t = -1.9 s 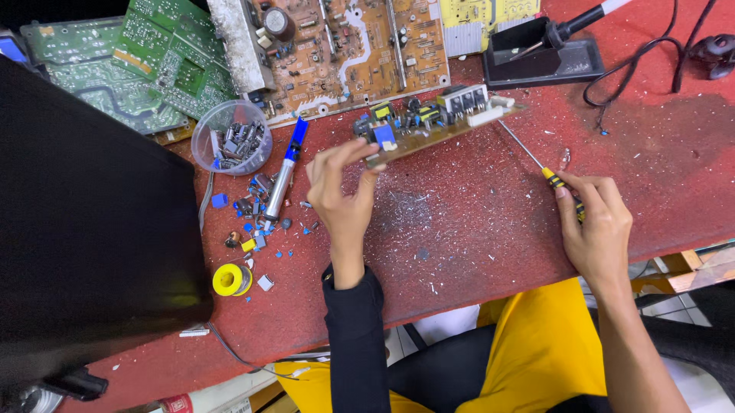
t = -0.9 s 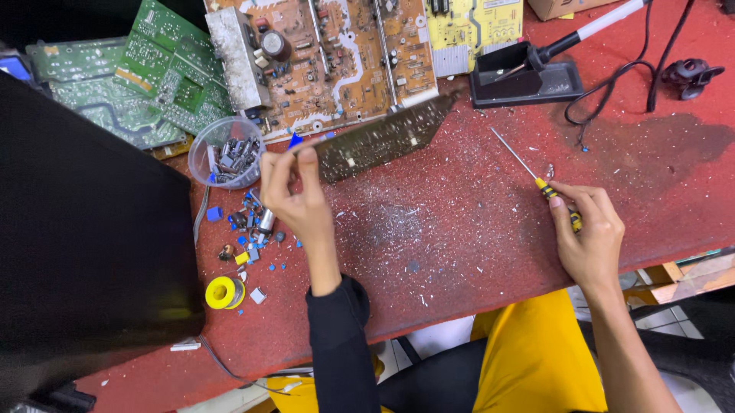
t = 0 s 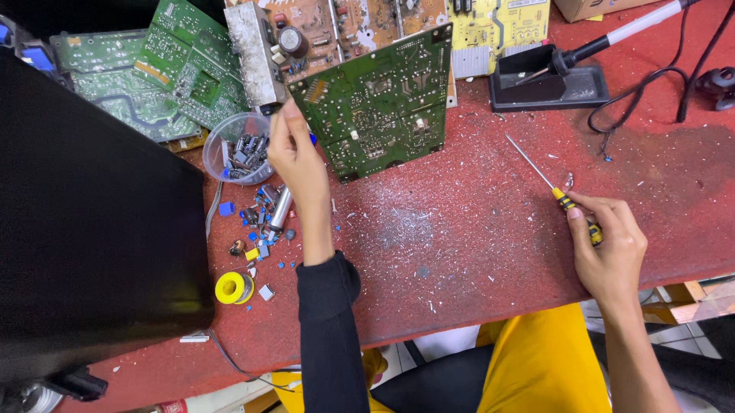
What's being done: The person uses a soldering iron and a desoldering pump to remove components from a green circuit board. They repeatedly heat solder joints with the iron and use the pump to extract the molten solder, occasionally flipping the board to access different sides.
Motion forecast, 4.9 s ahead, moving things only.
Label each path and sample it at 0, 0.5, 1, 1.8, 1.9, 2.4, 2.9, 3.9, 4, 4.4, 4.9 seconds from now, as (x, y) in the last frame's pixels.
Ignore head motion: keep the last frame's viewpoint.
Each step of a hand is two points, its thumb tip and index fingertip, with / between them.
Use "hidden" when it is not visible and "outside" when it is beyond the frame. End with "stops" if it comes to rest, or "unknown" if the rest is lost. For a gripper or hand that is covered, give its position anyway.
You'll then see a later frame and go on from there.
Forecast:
green circuit board with components: (377, 106) (380, 105) (402, 120) (418, 204) (413, 200) stops
yellow and black screwdriver: (556, 192) (558, 191) (572, 186) (560, 185) stops
black and white soldering iron: (595, 47) (595, 47) (595, 47) (595, 47) (595, 47) (595, 47) (694, 29) (524, 113) stops
blue and silver desoldering pump: (288, 193) (288, 193) (288, 193) (288, 193) (288, 193) (288, 193) (304, 170) (298, 143) (321, 141) (334, 144) (335, 144)
left hand: (289, 112)/(308, 110) (311, 123)/(290, 98) (330, 124)/(326, 110) (401, 145)/(403, 126) (402, 147)/(402, 132) (407, 144)/(412, 146) (286, 156)/(282, 149) (300, 145)/(285, 141) (320, 142)/(307, 138) (336, 145)/(325, 138) (338, 144)/(326, 140)
right hand: (577, 208)/(572, 194) (578, 210)/(575, 194) (595, 207)/(594, 192) (578, 208)/(577, 188) (578, 207)/(575, 184) (661, 32)/(669, 28) outside (555, 87)/(559, 93) stops

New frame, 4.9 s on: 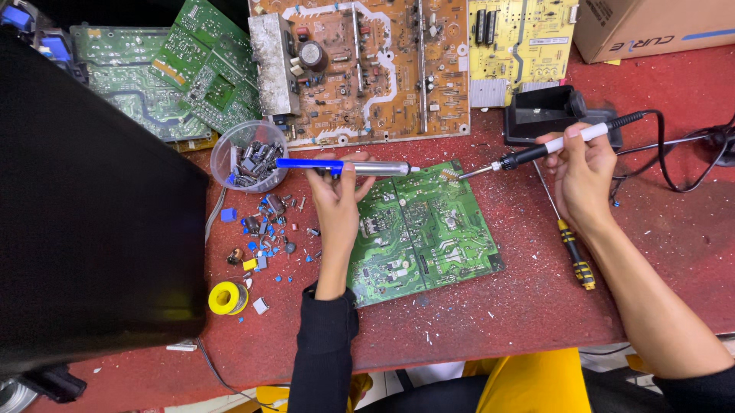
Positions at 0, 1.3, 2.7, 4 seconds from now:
right hand: (570, 130)/(573, 135) (560, 132)/(565, 138) (557, 134)/(562, 138) (554, 134)/(558, 139)

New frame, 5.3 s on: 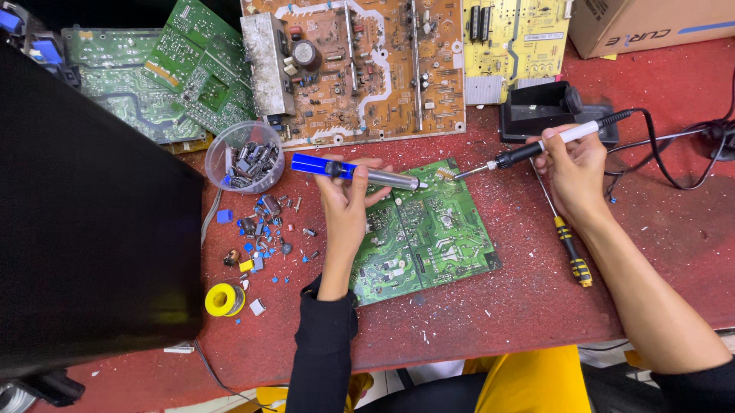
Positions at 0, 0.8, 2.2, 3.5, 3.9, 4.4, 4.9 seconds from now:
blue and silver desoldering pump: (357, 172) (356, 172) (358, 172) (358, 172) (358, 172) (357, 170) (394, 142)
left hand: (360, 170)/(347, 164) (360, 170)/(347, 163) (362, 170)/(349, 162) (362, 169)/(348, 162) (362, 169)/(349, 162) (365, 167)/(344, 154) (394, 139)/(386, 126)
right hand: (546, 131)/(553, 135) (555, 130)/(563, 133) (553, 139)/(571, 137) (556, 133)/(564, 134) (556, 133)/(564, 134) (550, 130)/(558, 128) (557, 126)/(565, 125)

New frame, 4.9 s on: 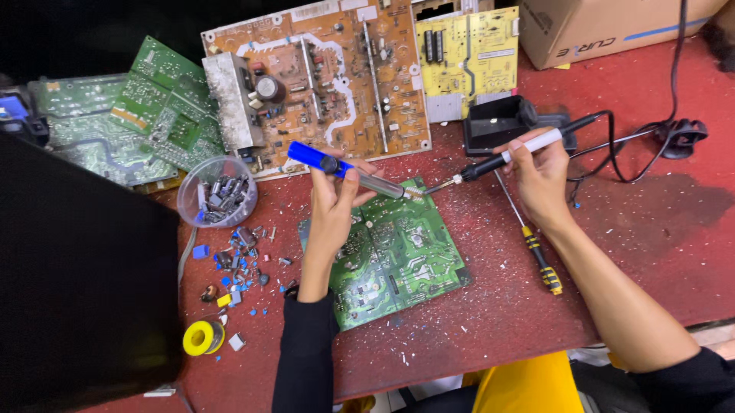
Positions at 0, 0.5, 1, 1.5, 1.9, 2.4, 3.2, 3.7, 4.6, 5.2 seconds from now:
blue and silver desoldering pump: (351, 172) (345, 177) (345, 177) (344, 177) (345, 176) (361, 183) (271, 194) (243, 205) (248, 190) (243, 191)
left hand: (349, 170)/(342, 157) (343, 173)/(337, 161) (347, 174)/(339, 162) (346, 174)/(338, 162) (347, 174)/(339, 163) (372, 183)/(357, 168) (224, 191)/(268, 181) (189, 198)/(216, 188) (236, 179)/(220, 173) (230, 181)/(216, 173)

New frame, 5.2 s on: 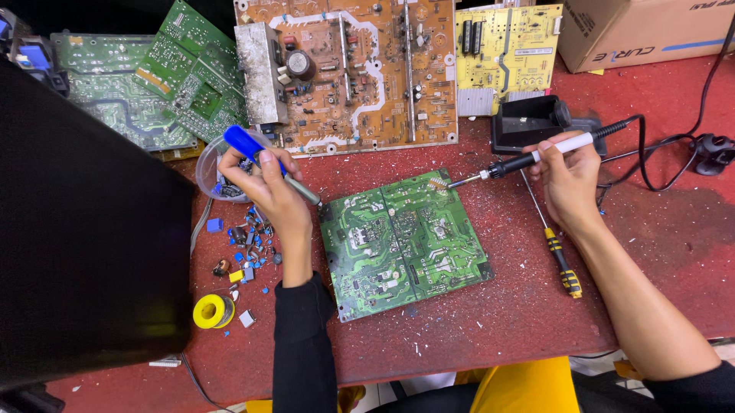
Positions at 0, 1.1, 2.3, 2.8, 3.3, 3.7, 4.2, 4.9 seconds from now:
green circuit board with components: (403, 244) (403, 244) (392, 202) (395, 202) (411, 200) (416, 250) (413, 246) (406, 230)
black and white soldering iron: (526, 159) (529, 160) (586, 140) (584, 141) (600, 136) (592, 138) stops
blue and silver desoldering pump: (272, 166) (277, 167) (293, 183) (294, 183) (292, 210) (299, 299) (307, 302) (305, 280)
left hand: (260, 155)/(246, 146) (279, 150)/(254, 145) (318, 163)/(306, 147) (318, 162)/(307, 144) (326, 190)/(320, 187) (328, 271)/(329, 273) (330, 271)/(330, 271) (329, 252)/(326, 249)
right hand: (541, 141)/(548, 138) (547, 142)/(557, 140) (616, 125)/(629, 131) (610, 126)/(625, 130) (637, 121)/(645, 128) (628, 124)/(640, 128) (623, 126)/(636, 129) (629, 124)/(639, 128)

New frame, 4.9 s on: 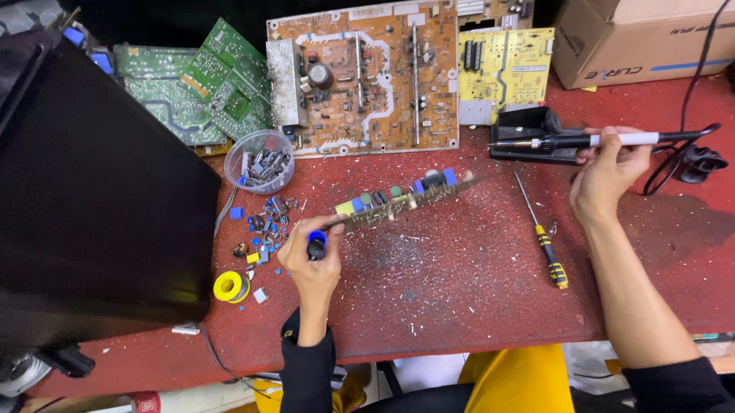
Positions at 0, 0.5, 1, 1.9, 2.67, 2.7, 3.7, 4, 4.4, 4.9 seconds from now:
green circuit board with components: (402, 201) (417, 226) (421, 247) (430, 258) stops
black and white soldering iron: (580, 141) (588, 138) (531, 152) (467, 182) (458, 185) stops
blue and silver desoldering pump: (316, 247) (312, 224) (326, 239) (288, 170) (288, 173) (289, 172) (293, 170) stops
left hand: (337, 224)/(335, 222) (336, 201)/(331, 197) (348, 217)/(338, 220) (288, 153)/(288, 150) (293, 160)/(282, 161) (293, 160)/(282, 161) (289, 161)/(287, 152) (289, 163)/(290, 153) stops
right hand: (611, 130)/(620, 133) (620, 128)/(629, 133) (552, 143)/(553, 145) (481, 168)/(482, 169) (469, 175)/(471, 172) (468, 175)/(471, 172) (464, 179)/(470, 174) (469, 177)/(474, 172) stops

